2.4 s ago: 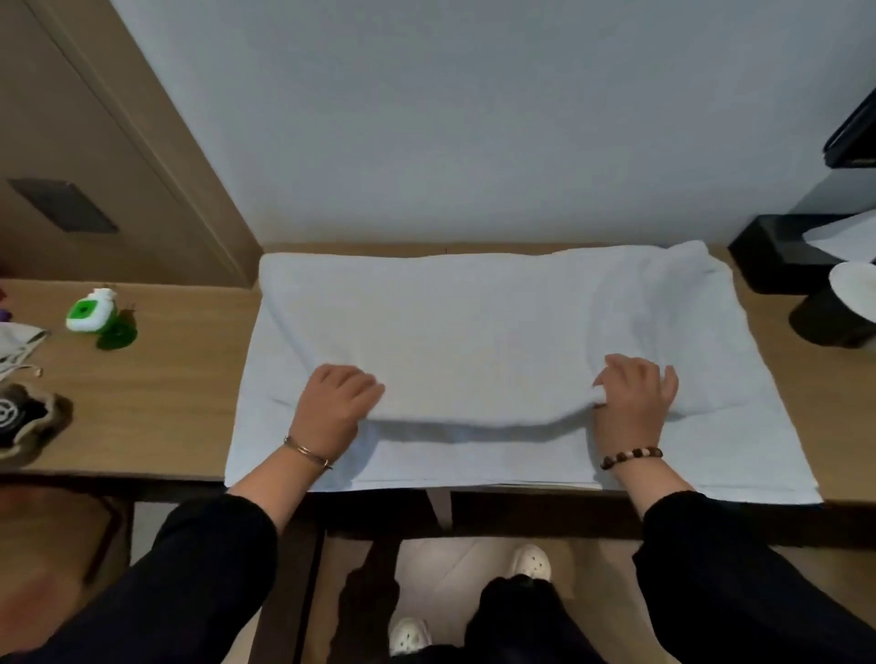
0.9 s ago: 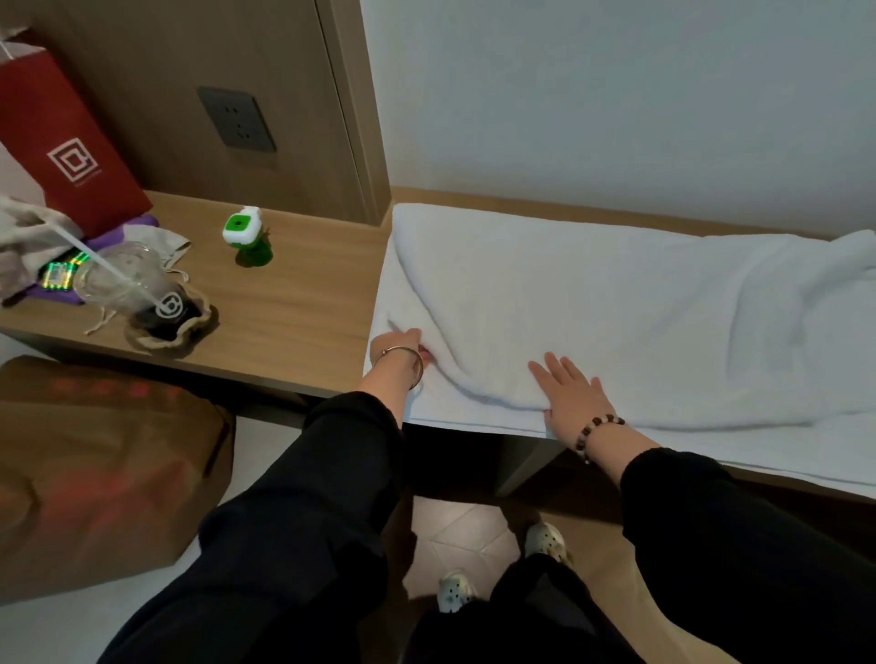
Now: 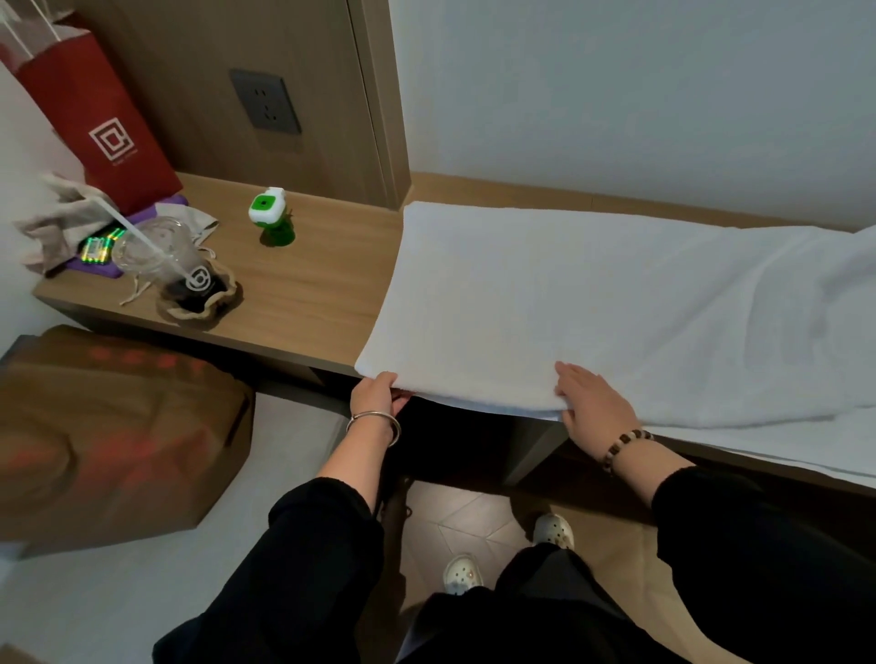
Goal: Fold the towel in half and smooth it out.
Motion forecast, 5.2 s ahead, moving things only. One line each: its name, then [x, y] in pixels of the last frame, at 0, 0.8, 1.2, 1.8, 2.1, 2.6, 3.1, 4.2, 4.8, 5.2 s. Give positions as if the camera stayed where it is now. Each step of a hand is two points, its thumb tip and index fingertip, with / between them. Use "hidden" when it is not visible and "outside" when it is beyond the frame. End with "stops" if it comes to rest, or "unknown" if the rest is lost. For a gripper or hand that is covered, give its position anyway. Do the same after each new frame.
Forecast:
white towel: [637, 322] [629, 311] [621, 278] [651, 272] [653, 273] [668, 275] [664, 274] [643, 275] stops
left hand: [395, 378]/[398, 373] [507, 374]/[520, 344] [546, 299]/[537, 286] [643, 320]/[630, 287] [636, 323]/[626, 292] [725, 379]/[738, 378] [725, 384]/[728, 383] [650, 345]/[640, 319] [578, 363]/[591, 359] [542, 323]/[540, 311]
right hand: [562, 401]/[551, 382] [589, 398]/[605, 345] [647, 313]/[645, 304] outside outside outside outside [811, 376]/[840, 350] [700, 356]/[707, 320] [621, 326]/[625, 292]

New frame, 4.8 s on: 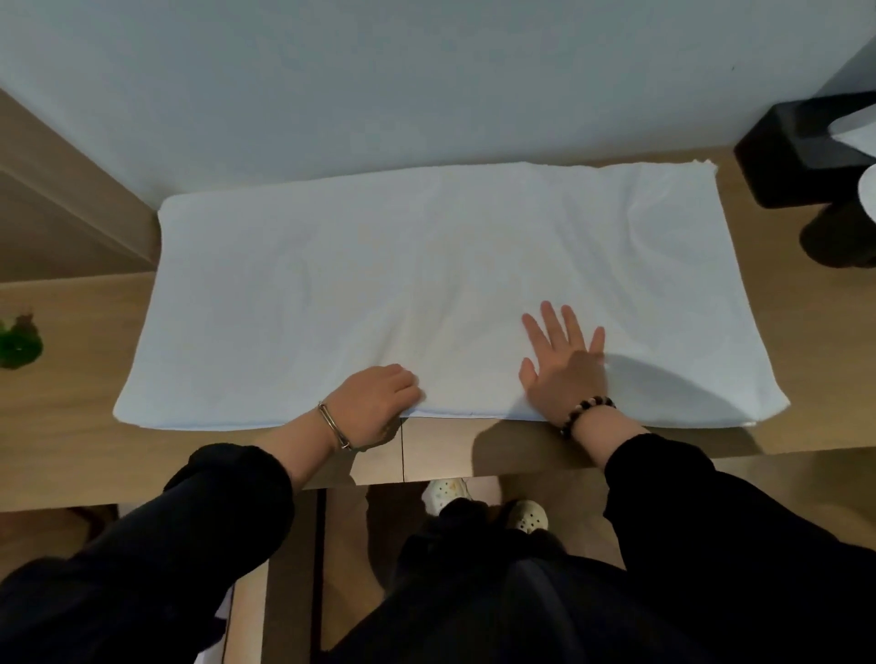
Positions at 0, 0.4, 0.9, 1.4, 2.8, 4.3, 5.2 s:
white towel: [445, 290] [453, 289] [417, 286] [396, 289] [436, 289] [442, 293] [441, 295]
left hand: [395, 416]/[408, 408] [345, 383]/[348, 361] [172, 404]/[139, 411] [145, 411]/[108, 404] [455, 295]/[450, 294] [573, 249]/[565, 210] [576, 250]/[566, 209]
right hand: [527, 360]/[528, 315] [439, 351]/[437, 308] [290, 355]/[278, 318] [285, 360]/[269, 327] [577, 294]/[592, 259] [717, 169]/[713, 178] [688, 199]/[707, 171]

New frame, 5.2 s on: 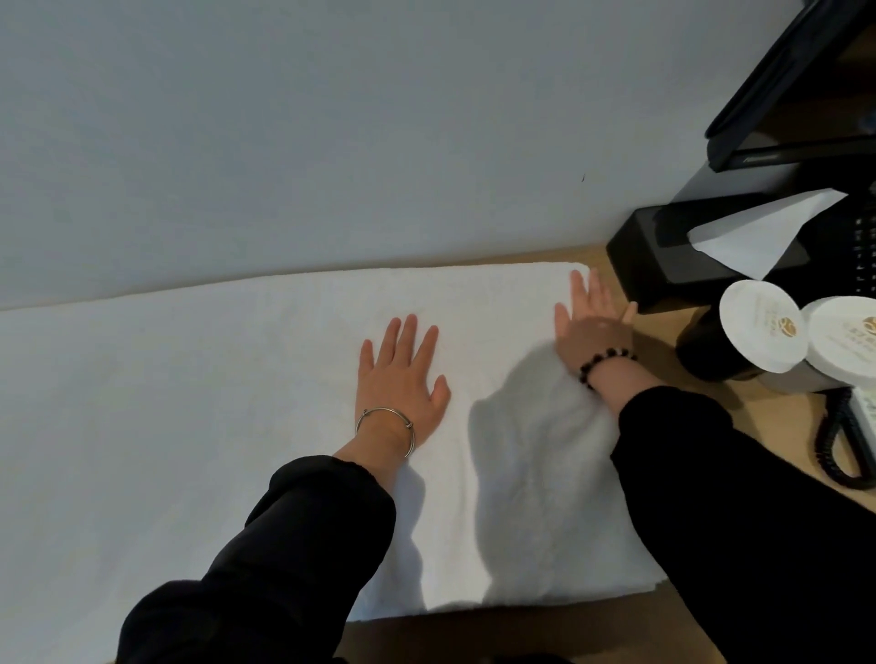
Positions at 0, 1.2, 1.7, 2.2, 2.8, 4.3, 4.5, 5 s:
white towel: [281, 438] [281, 438] [281, 438] [281, 438] [263, 420] [403, 399] [362, 407] [318, 428]
left hand: [439, 375]/[429, 324] [311, 478]/[311, 423] [82, 572]/[59, 519] outside outside [391, 504]/[391, 454] [327, 504]/[337, 461] [406, 542]/[333, 470]
right hand: [562, 305]/[580, 273] [465, 427]/[482, 380] [221, 520]/[241, 458] [5, 567]/[1, 507] [17, 564]/[23, 504] [442, 420]/[461, 410] [395, 436]/[399, 437] [353, 382]/[386, 400]

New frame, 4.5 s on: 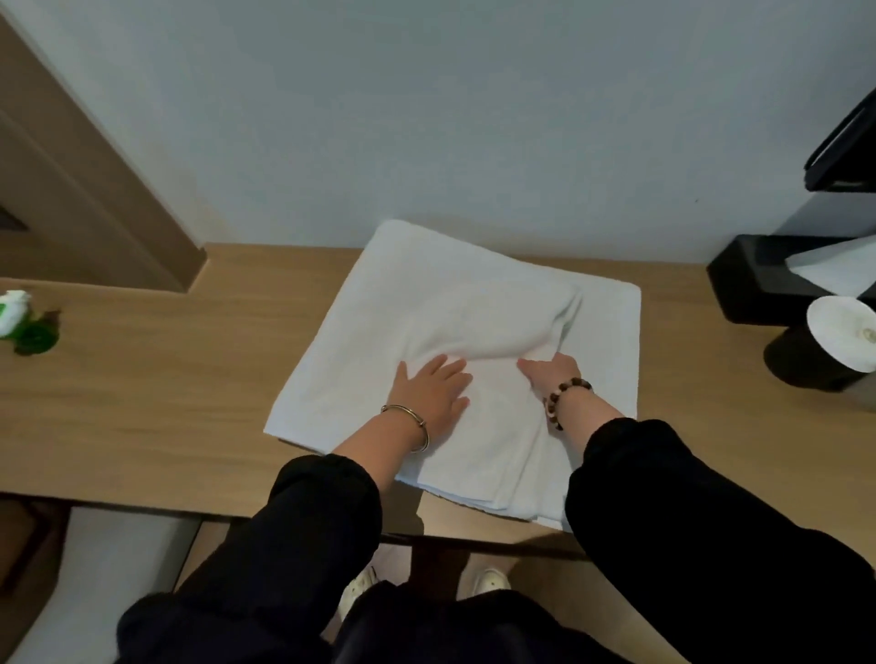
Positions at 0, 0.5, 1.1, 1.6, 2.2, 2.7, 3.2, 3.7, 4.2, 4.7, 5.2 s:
white towel: [468, 367] [430, 376] [464, 386] [497, 390] [462, 370] [469, 380] [447, 352] [462, 363] [457, 365] [453, 362] [425, 343]
left hand: [463, 392]/[470, 371] [517, 432]/[468, 374] [445, 440]/[499, 398] [461, 408]/[522, 406] [380, 404]/[393, 394] [404, 472]/[413, 430] [362, 360]/[390, 344] [361, 482]/[384, 456] [332, 444]/[350, 438] [330, 511]/[353, 494] [305, 399]/[307, 406]
right hand: [518, 359]/[520, 362] [499, 310]/[513, 336] [571, 392]/[576, 390] [593, 439]/[596, 438] [553, 403]/[560, 418] [497, 454]/[500, 387] [517, 363]/[508, 365] [572, 485]/[533, 431] [577, 457]/[563, 402] [568, 499]/[536, 432] [539, 433]/[522, 366]

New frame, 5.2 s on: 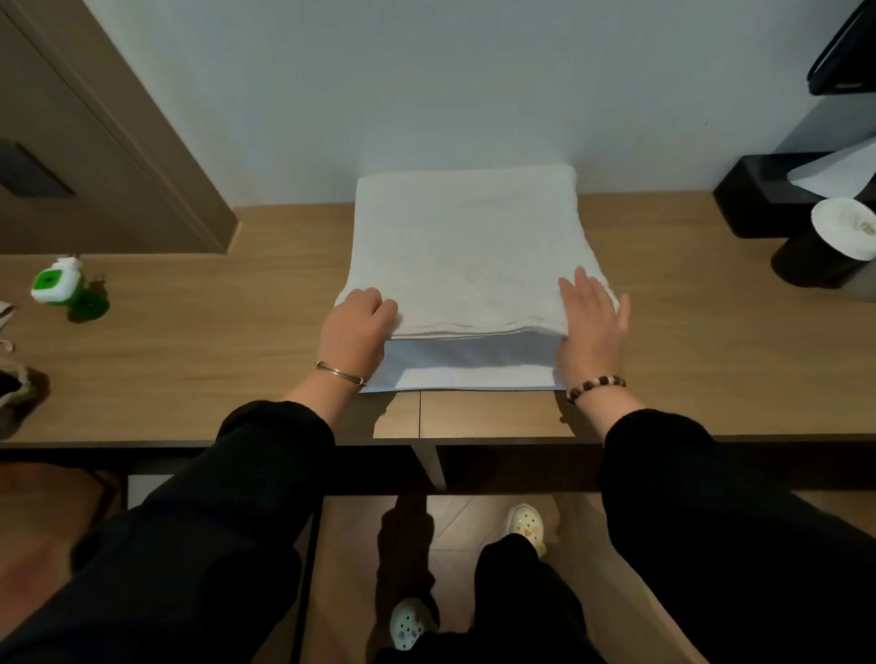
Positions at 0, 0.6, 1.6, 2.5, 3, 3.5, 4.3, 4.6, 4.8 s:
left hand: [373, 322]/[377, 326] [349, 341]/[353, 339] [415, 372]/[411, 358] [407, 375]/[413, 365] [373, 388]/[399, 372] [447, 342]/[433, 330] [447, 291]/[442, 286] [456, 252]/[455, 222] [456, 254]/[453, 227]
right hand: [583, 338]/[565, 279] [611, 366]/[609, 337] [521, 367]/[531, 336] [584, 356]/[610, 367] [590, 348]/[594, 354] [541, 338]/[543, 297] [518, 269]/[529, 238] [508, 237]/[508, 210] [515, 240]/[516, 211]

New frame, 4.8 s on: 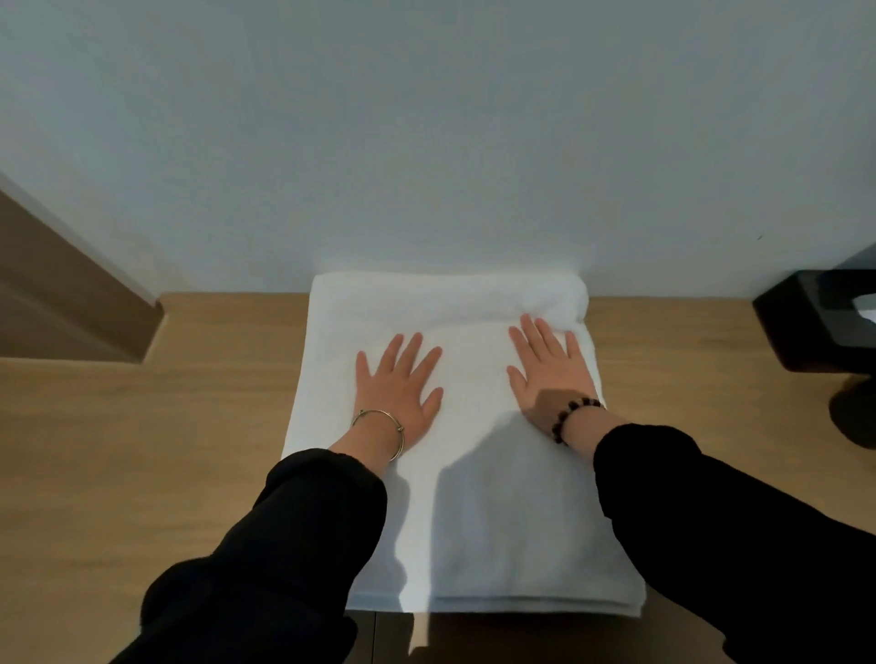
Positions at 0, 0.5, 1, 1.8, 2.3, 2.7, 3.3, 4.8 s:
white towel: [454, 427] [454, 427] [435, 449] [438, 439] [443, 441] [445, 438] [436, 443] [431, 385]
left hand: [436, 385]/[434, 343] [429, 358]/[425, 353] [469, 374]/[472, 329] [470, 378]/[471, 329] [399, 340]/[390, 299] [389, 322]/[386, 295] [334, 314]/[340, 291] [344, 495]/[339, 454]
right hand: [512, 366]/[514, 324] [495, 397]/[502, 357] [539, 329]/[550, 341] [574, 290]/[578, 302] [514, 347]/[524, 306] [489, 325]/[479, 281] [524, 298]/[531, 285] [563, 411]/[533, 375]

